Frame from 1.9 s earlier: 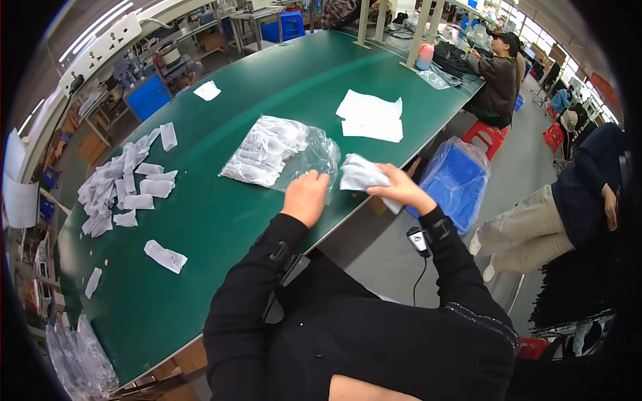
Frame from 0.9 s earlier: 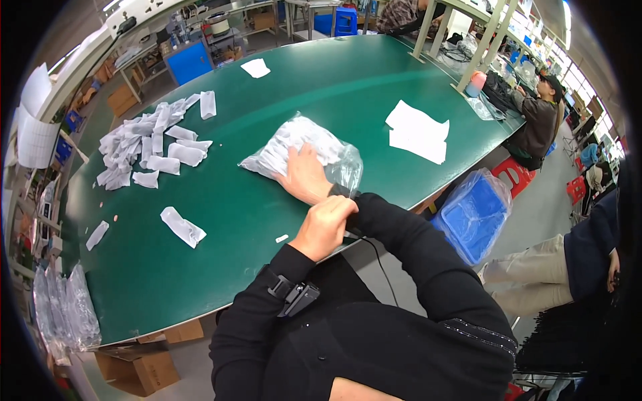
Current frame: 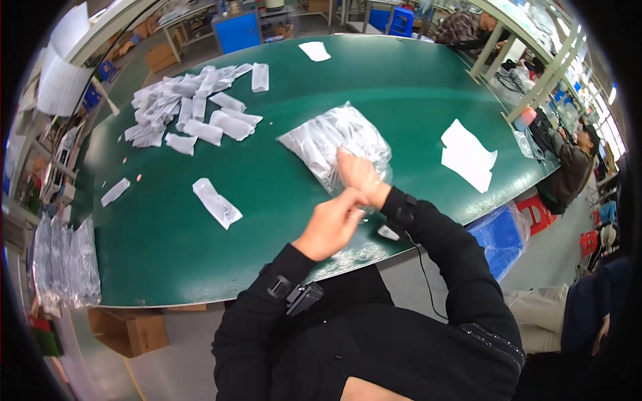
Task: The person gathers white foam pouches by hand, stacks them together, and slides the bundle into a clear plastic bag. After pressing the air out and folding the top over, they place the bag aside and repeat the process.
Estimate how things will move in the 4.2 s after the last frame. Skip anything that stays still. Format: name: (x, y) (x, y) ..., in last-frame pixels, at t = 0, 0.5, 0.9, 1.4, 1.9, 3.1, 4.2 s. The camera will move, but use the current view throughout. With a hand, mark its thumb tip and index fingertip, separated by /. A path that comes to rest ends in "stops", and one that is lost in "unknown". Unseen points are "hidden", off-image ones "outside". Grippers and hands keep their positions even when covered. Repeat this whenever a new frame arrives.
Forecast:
white foam pouch: (217, 203) (219, 202) (231, 204) (180, 219) (193, 228) hidden hidden
white foam pouch: (181, 143) (181, 143) (181, 143) (181, 143) (197, 203) hidden hidden
white foam pouch: (203, 131) (203, 131) (203, 131) (203, 131) (203, 131) (216, 161) hidden
white foam pouch: (233, 124) (233, 124) (233, 124) (233, 124) (233, 124) (233, 124) (221, 165)
bundle of white foam pouches: hidden hidden hidden hidden hidden (233, 224) (254, 232)
left hand: (361, 213)/(366, 203) (221, 202)/(202, 187) (211, 187)/(206, 186) (174, 209)/(182, 206) (196, 236)/(188, 230) (228, 248)/(220, 226) (247, 259)/(235, 223)
right hand: (341, 167)/(343, 155) (402, 216)/(403, 207) (219, 166)/(221, 159) (175, 181)/(179, 178) (201, 189)/(197, 184) (219, 178)/(213, 174) (233, 188)/(233, 174)

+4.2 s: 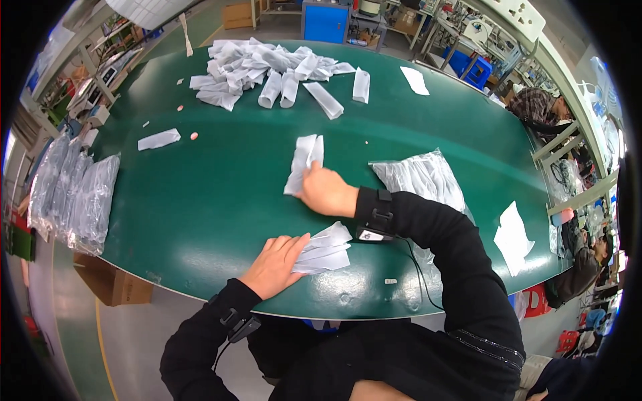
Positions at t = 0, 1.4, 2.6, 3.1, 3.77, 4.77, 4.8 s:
white foam pouch: (304, 163) (284, 199) (277, 201) (323, 229) hidden hidden hidden
bundle of white foam pouches: (321, 251) (317, 261) (328, 255) (324, 249) (338, 244) (418, 310) (432, 308)
left hand: (301, 273)/(306, 236) (319, 286)/(307, 244) (313, 282)/(312, 243) (316, 278)/(309, 242) (349, 285)/(346, 266) (401, 291)/(406, 280) (412, 296)/(417, 283)
right hand: (305, 190)/(309, 176) (338, 274)/(316, 235) (310, 191)/(300, 190) (345, 232)/(349, 223) (341, 273)/(365, 235) (416, 328)/(430, 294) (429, 328)/(445, 295)

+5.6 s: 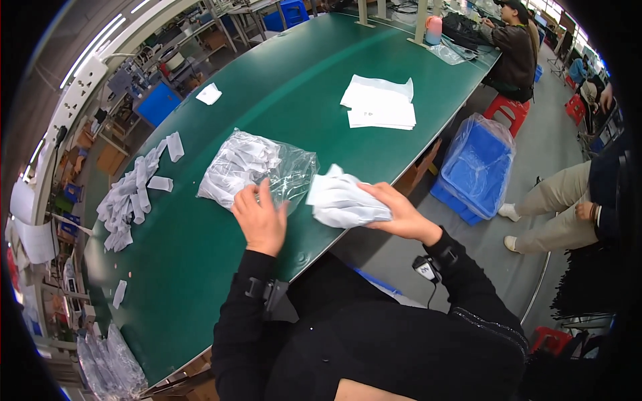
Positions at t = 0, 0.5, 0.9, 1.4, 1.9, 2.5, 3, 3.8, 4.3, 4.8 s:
bundle of white foam pouches: (346, 200) (268, 169) hidden hidden hidden hidden hidden hidden hidden hidden
white foam pouch: (159, 183) (159, 183) (159, 183) (159, 183) (159, 183) (174, 199) (176, 224) (190, 242) (201, 240) (192, 274)
white foam pouch: hidden hidden hidden hidden hidden (160, 192) (173, 240) (206, 289) (217, 291) (237, 293)
white foam pouch: hidden hidden hidden hidden hidden (167, 180) (170, 219) (169, 225) stops
white foam pouch: hidden hidden hidden hidden hidden (147, 190) (156, 224) (157, 231) stops
left hand: (278, 200)/(274, 188) (274, 192)/(270, 192) (290, 212)/(284, 202) (170, 231)/(164, 225) (163, 169)/(149, 162) (174, 207)/(169, 196) (181, 263)/(175, 246) (215, 314)/(200, 296) (221, 305)/(209, 295) (235, 306)/(228, 297)
right hand: (367, 224)/(361, 183) (285, 187)/(285, 156) (302, 184)/(297, 147) (272, 244)/(256, 234) (277, 241)/(258, 229) (278, 240)/(259, 228) (272, 236)/(254, 224) (210, 231)/(204, 233) (190, 226)/(194, 220) (205, 264)/(201, 249)

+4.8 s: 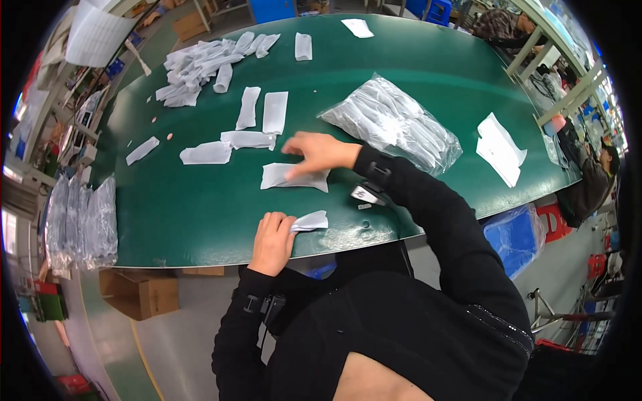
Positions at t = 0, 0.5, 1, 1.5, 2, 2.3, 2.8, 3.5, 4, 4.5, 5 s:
white foam pouch: (295, 177) (291, 204) hidden hidden hidden hidden hidden hidden hidden hidden hidden
white foam pouch: (249, 140) (249, 140) (277, 141) (270, 188) hidden hidden hidden hidden hidden hidden hidden
white foam pouch: (275, 112) (275, 112) (275, 112) (275, 112) (277, 107) (268, 122) (262, 182) hidden hidden hidden hidden
white foam pouch: (206, 153) (206, 153) (206, 153) (206, 153) (206, 153) (206, 153) (206, 153) (216, 144) (263, 154) (272, 190) hidden
bundle of white foam pouches: hidden hidden (301, 219) (301, 219) (300, 211) (297, 211) (294, 212) (293, 218) (301, 216) (295, 213) (283, 212)
left hand: (295, 232)/(295, 220) (290, 229)/(291, 216) (289, 239)/(288, 209) (290, 237)/(286, 213) (290, 235)/(288, 210) (288, 238)/(279, 204) (284, 231)/(276, 200) (288, 242)/(270, 200) (293, 243)/(282, 201) (287, 231)/(275, 193) (284, 228)/(275, 193)
right hand: (291, 172)/(290, 155) (281, 180)/(277, 170) (264, 140)/(267, 139) (273, 189)/(268, 174) (287, 135)/(280, 131) (272, 124)/(263, 123) (290, 184)/(278, 171) (227, 152)/(230, 140) (241, 173)/(245, 162) (293, 188)/(281, 176) (296, 232)/(277, 196)

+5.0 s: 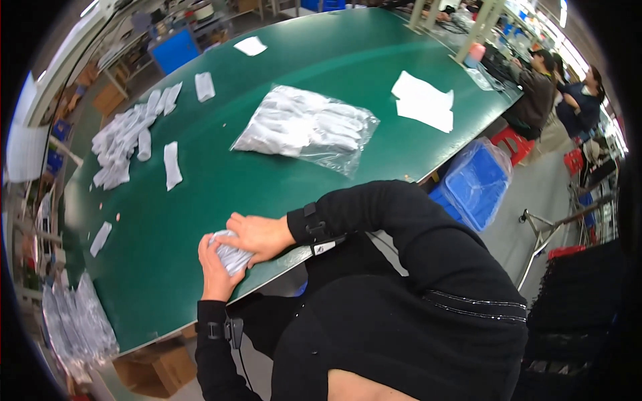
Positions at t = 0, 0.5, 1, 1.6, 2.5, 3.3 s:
clear plastic bag of pouches: (306, 127) (306, 127) (306, 130) (296, 134) (289, 137) (294, 131)
bundle of white foam pouches: (232, 253) (385, 168) (340, 149) (323, 159) hidden hidden
left hand: (241, 266)/(217, 239) (322, 205)/(333, 189) (332, 172)/(330, 169) (330, 195)/(329, 192) (327, 177)/(328, 169) (338, 184)/(341, 180)
right hand: (251, 266)/(220, 241) (400, 199)/(386, 162) (345, 167)/(338, 151) (328, 181)/(324, 152) (330, 152)/(331, 141) (325, 173)/(331, 166)

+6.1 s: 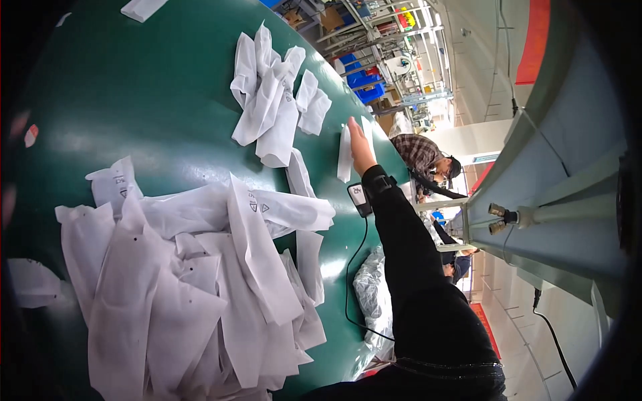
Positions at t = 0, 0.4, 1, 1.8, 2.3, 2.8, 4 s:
pile of white foam pouches: (191, 286) (191, 286) (201, 278) (194, 270) (184, 279) (200, 355) (200, 355)
right hand: (345, 115)/(347, 109) (314, 68)/(308, 66) (242, 176)/(238, 133) (249, 48)/(255, 29) (221, 133)/(209, 109) (259, 299)/(223, 322) (335, 371)/(337, 362)

